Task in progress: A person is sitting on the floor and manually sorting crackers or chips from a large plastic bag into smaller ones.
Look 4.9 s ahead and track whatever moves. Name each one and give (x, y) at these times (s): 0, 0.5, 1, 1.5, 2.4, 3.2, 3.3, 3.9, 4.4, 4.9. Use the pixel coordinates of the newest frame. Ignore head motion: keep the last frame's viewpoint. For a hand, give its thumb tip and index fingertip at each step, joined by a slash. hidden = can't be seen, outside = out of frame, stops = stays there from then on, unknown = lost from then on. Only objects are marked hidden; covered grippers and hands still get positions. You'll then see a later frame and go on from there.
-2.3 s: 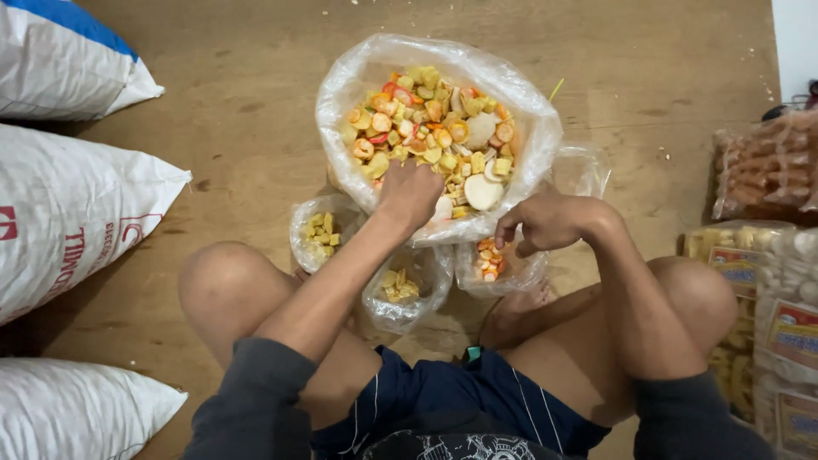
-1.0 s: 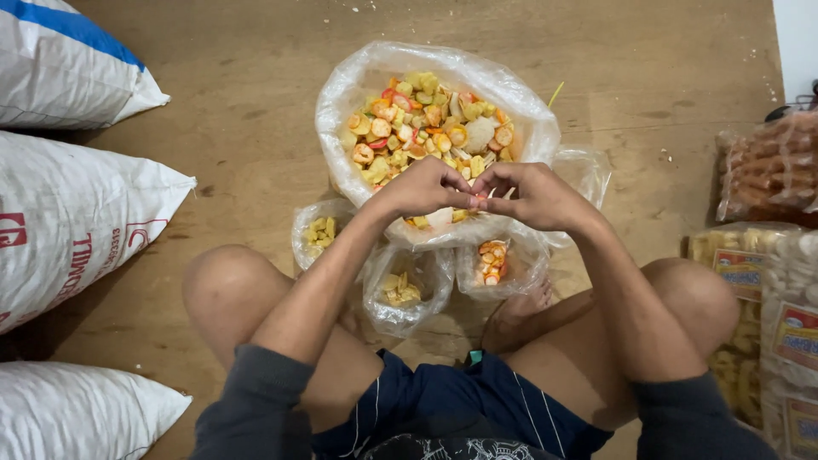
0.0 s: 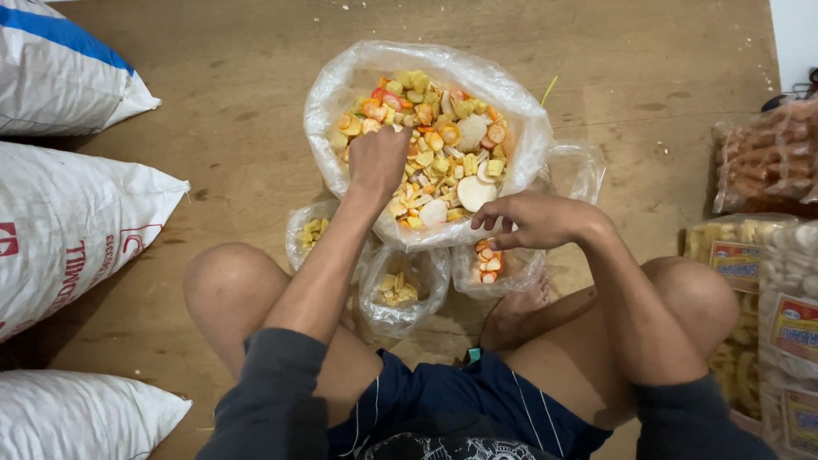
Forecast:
small orange-edged white cracker: hidden hidden (454, 174) (482, 215) hidden hidden hidden hidden hidden hidden
left hand: (395, 153)/(407, 141) (391, 151)/(396, 148) (456, 186)/(448, 177) (460, 195)/(454, 186) (408, 191)/(409, 193) (429, 190)/(421, 188) (425, 190)/(421, 191) (445, 196)/(438, 197) (419, 172)/(415, 170) (441, 171)/(457, 164)
right hand: (495, 248)/(483, 231) (490, 243)/(481, 229) (470, 199)/(464, 168) (490, 220)/(487, 213) (485, 224)/(481, 215) (509, 250)/(508, 238) (504, 244)/(502, 233) (485, 213)/(480, 195) (513, 244)/(513, 231) (509, 244)/(505, 224)

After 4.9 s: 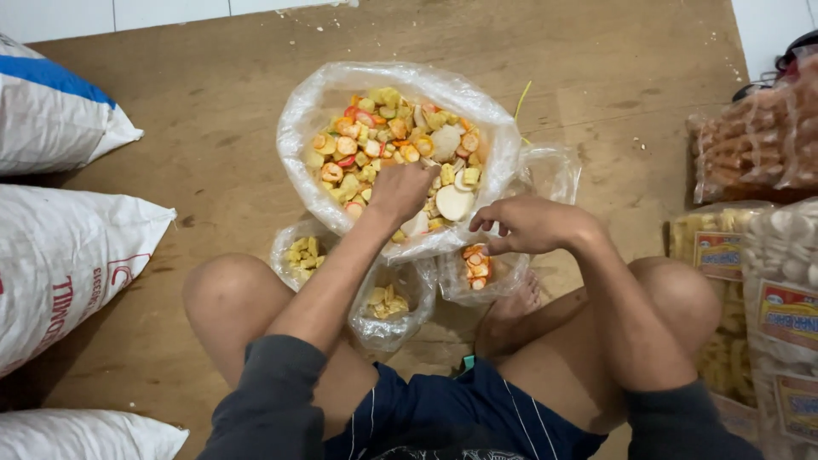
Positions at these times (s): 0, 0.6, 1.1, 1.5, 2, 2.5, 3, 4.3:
small yellow cracker piece: hidden hidden (420, 207) (397, 281) hidden hidden hidden hidden
left hand: (418, 184)/(434, 175) (430, 184)/(425, 184) (417, 212)/(412, 205) (366, 222)/(366, 217) (361, 214)/(362, 213) (365, 212)/(363, 214) (357, 211)/(355, 214) (375, 214)/(375, 204)
right hand: (485, 252)/(482, 233) (469, 220)/(468, 206) (429, 214)/(424, 203) (406, 285)/(400, 279) (421, 208)/(416, 193) (388, 225)/(393, 210) (385, 220)/(399, 199) (404, 199)/(400, 198)

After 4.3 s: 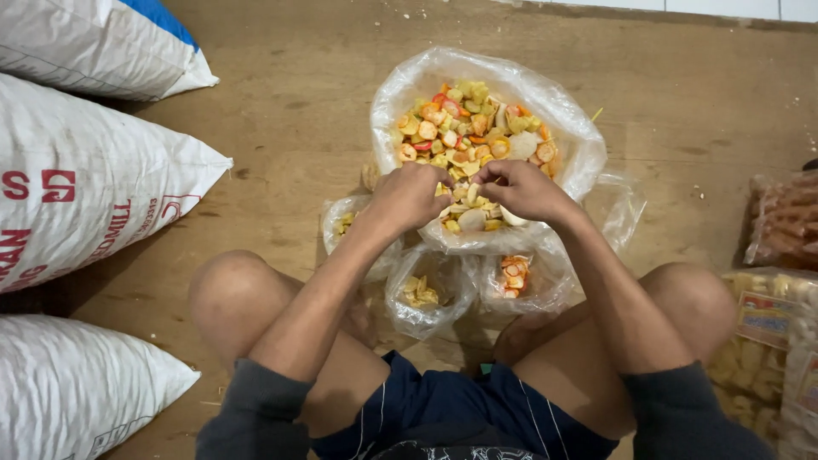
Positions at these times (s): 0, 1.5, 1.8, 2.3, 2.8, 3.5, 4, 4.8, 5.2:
left hand: (451, 199)/(450, 190) (445, 198)/(446, 187) (446, 197)/(446, 189) (435, 197)/(433, 191) (446, 197)/(445, 189) (457, 195)/(452, 200) (461, 194)/(453, 199) (463, 188)/(454, 193) (471, 191)/(458, 196)
right hand: (482, 191)/(476, 190) (508, 184)/(502, 172) (486, 190)/(488, 178) (483, 185)/(494, 177) (486, 187)/(492, 180) (480, 197)/(486, 185) (482, 196)/(482, 177) (486, 175)/(482, 151) (491, 181)/(493, 167)

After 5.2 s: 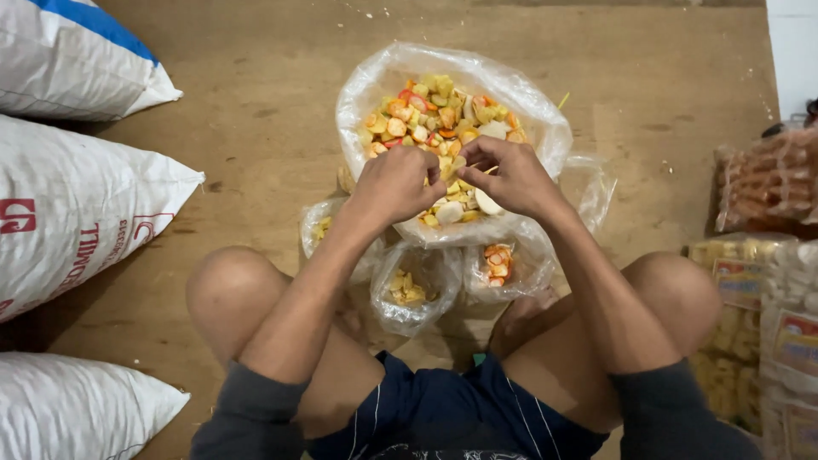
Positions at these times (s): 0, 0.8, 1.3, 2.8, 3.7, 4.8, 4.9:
round yellow cracker: hidden hidden hidden (450, 157) (440, 193) hidden hidden
left hand: (441, 186)/(430, 191) (410, 249)/(411, 234) (415, 217)/(414, 199) (418, 196)/(412, 184) (444, 213)/(438, 186) (431, 185)/(427, 185) (431, 187)/(428, 187)
right hand: (461, 174)/(462, 160) (431, 301)/(428, 293) (444, 238)/(431, 227) (469, 163)/(459, 153) (456, 190)/(451, 171) (469, 178)/(460, 152) (469, 172)/(457, 151)

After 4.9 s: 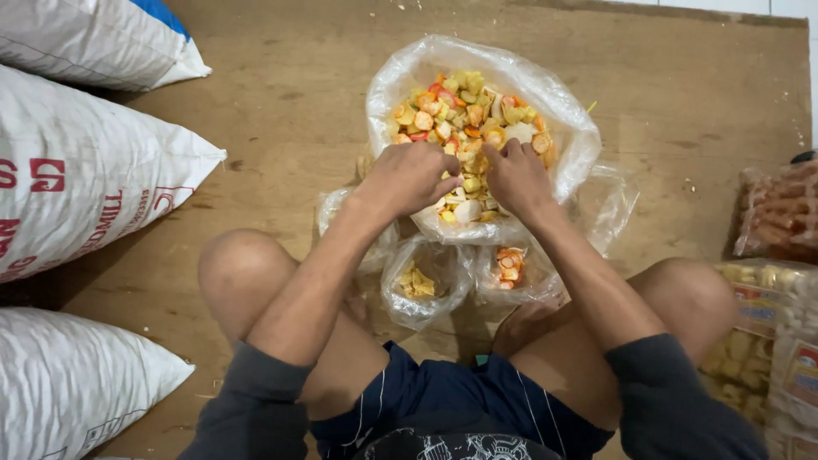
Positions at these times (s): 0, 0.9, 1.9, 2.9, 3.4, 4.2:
left hand: (456, 183)/(453, 183) (451, 184)/(449, 176) (452, 179)/(439, 171) (433, 179)/(431, 173) (438, 180)/(437, 173) (431, 169)/(417, 180)
right hand: (492, 172)/(483, 151) (481, 184)/(485, 178) (484, 205)/(481, 194) (472, 191)/(447, 178) (462, 177)/(466, 168) (511, 169)/(504, 154)

